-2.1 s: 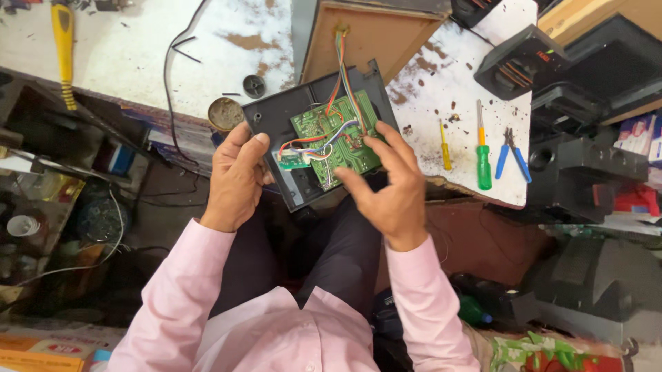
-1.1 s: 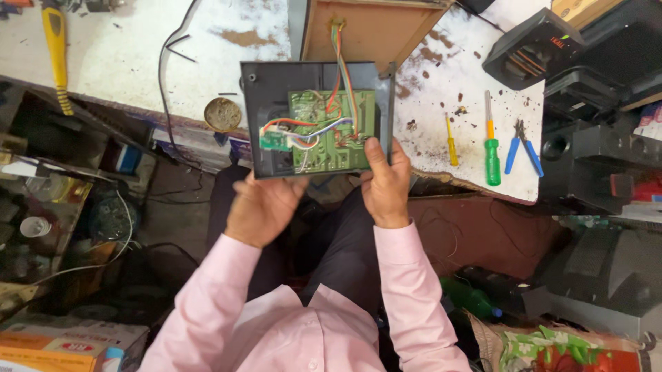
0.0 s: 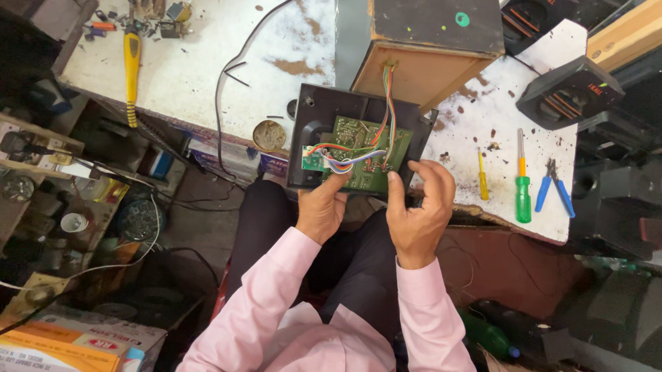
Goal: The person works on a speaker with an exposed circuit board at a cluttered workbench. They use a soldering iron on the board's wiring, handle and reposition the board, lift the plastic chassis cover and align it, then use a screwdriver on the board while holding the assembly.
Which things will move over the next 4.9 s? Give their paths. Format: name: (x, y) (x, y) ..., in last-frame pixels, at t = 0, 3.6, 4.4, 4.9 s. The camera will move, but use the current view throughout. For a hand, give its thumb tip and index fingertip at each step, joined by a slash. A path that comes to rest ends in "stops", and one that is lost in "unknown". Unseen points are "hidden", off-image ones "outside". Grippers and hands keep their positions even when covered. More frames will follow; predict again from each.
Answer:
black speaker panel with green circuit board: (357, 142) hidden (332, 123) (329, 124)
right hand: (392, 176)/(412, 165) outside outside (464, 161)/(461, 159)

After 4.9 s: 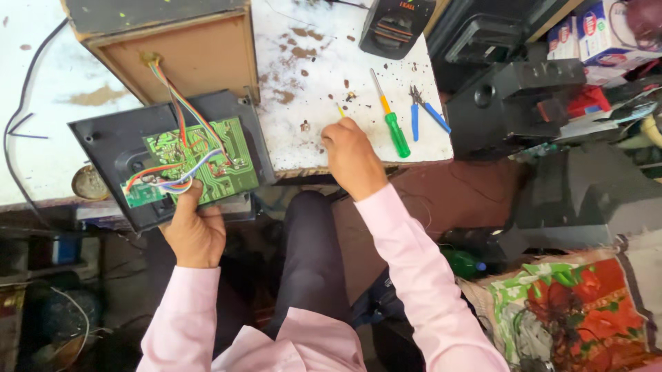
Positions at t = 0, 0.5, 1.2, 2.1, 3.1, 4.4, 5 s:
black speaker panel with green circuit board: (176, 158) (179, 162) (199, 148) (184, 160) (200, 153) (192, 149) (193, 146)
left hand: (197, 182)/(170, 164) (202, 186)/(177, 172) (207, 177)/(183, 171) (204, 185)/(177, 171) (211, 181)/(190, 176) (205, 174)/(183, 165) (203, 173)/(187, 168)
right hand: (327, 138)/(325, 136) (356, 114)/(349, 107) (288, 153)/(284, 142) (338, 132)/(338, 125) (291, 148)/(306, 117) (248, 152)/(248, 135) (234, 147)/(241, 127)

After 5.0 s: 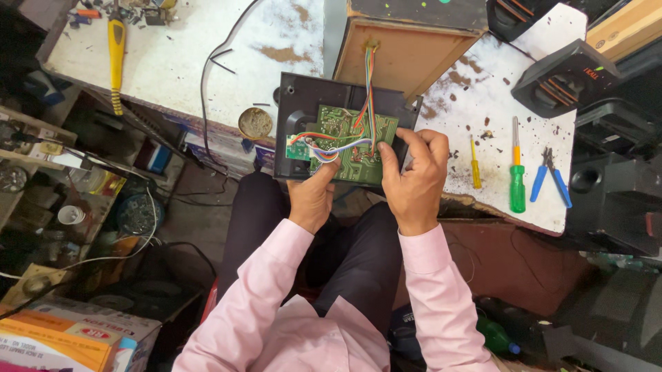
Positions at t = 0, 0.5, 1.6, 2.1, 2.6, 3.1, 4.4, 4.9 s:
black speaker panel with green circuit board: (344, 131) (342, 131) (329, 132) (343, 126) (343, 126) (333, 133) (325, 137) (324, 137)
right hand: (382, 147)/(399, 132) (421, 154)/(428, 144) (460, 172)/(461, 166) (364, 183)/(366, 171) (347, 174)/(348, 167) (345, 180)/(347, 173) (342, 186)/(349, 185) (342, 185)/(352, 181)

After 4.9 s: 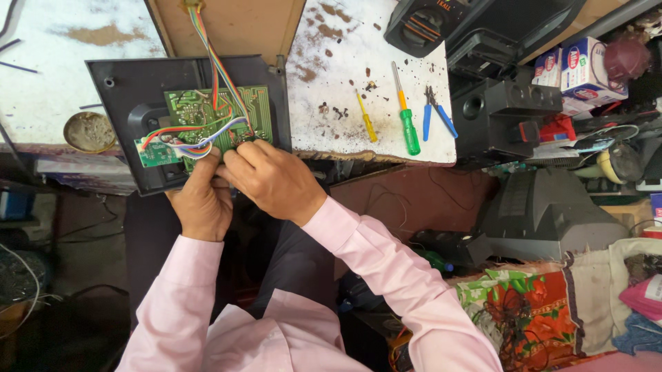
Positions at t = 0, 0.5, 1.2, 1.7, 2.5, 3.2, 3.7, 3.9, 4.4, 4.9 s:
black speaker panel with green circuit board: (192, 123) (194, 122) (196, 121) (197, 121) (214, 114) stops
green-handled screwdriver: (405, 113) (405, 113) (405, 113) (405, 113) (405, 113) (395, 149) (291, 177) (289, 177) (245, 193) (245, 192)
left hand: (213, 151)/(200, 145) (214, 152)/(201, 146) (215, 150)/(200, 145) (215, 151)/(198, 142) (220, 147)/(197, 140) (223, 146)/(202, 134) (225, 143)/(202, 127) (225, 144)/(202, 128) (226, 142)/(208, 130) (225, 143)/(201, 129)
right hand: (224, 173)/(234, 166) (227, 171)/(238, 171) (224, 172)/(241, 170) (225, 172)/(235, 165) (378, 126)/(394, 111) (411, 166)/(438, 146) (300, 194)/(324, 170) (297, 194)/(320, 169) (259, 222)/(261, 198) (257, 223)/(270, 221)

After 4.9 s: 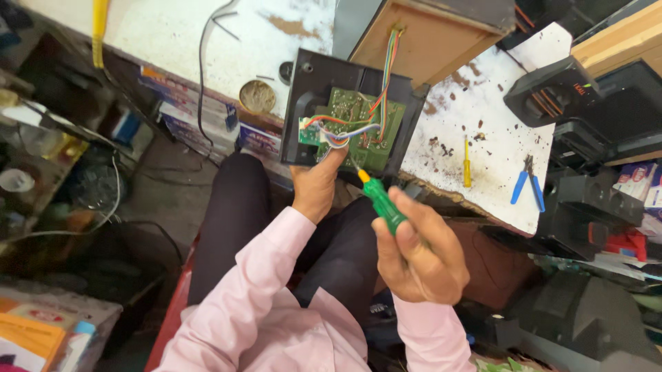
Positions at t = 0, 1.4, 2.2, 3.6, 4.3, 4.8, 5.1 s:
black speaker panel with green circuit board: (351, 116) (351, 117) (351, 119) (346, 122) (344, 129) stops
green-handled screwdriver: (376, 192) (380, 190) (385, 195) (405, 176) (410, 174) (404, 157) (405, 158)
left hand: (345, 144)/(330, 126) (344, 148)/(333, 132) (343, 149)/(331, 135) (269, 148)/(318, 123) (320, 103)/(303, 84) (319, 109)/(297, 62) (316, 111)/(299, 71)
right hand: (379, 222)/(408, 224) (373, 223)/(409, 227) (370, 226)/(408, 230) (390, 165)/(403, 156) (401, 159)/(412, 151) (389, 140)/(394, 133) (389, 140)/(393, 134)

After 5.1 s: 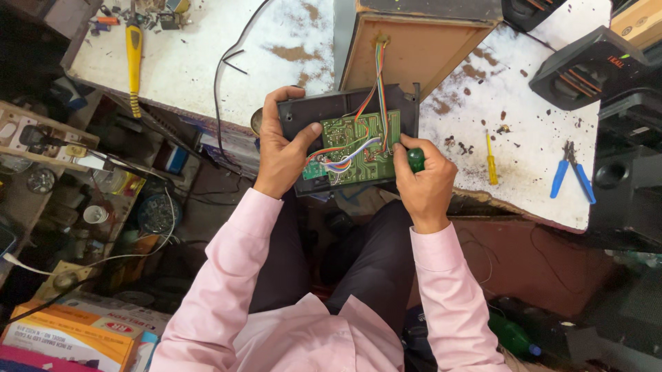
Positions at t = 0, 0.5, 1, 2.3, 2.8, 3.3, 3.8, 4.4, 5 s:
green-handled screwdriver: (416, 160) (415, 162) (503, 173) (372, 151) (367, 149) (354, 151) (348, 150) (426, 166) (386, 164)
left hand: (321, 126)/(300, 92) (321, 123)/(300, 94) (316, 133)/(293, 104) (324, 125)/(303, 95) stops
right hand: (398, 144)/(403, 138) (397, 144)/(402, 138) (489, 161)/(492, 157) (351, 141)/(354, 140) (347, 137)/(350, 135) (339, 142)/(344, 135) (338, 148)/(349, 142) (424, 178)/(469, 164) (388, 177)/(425, 163)

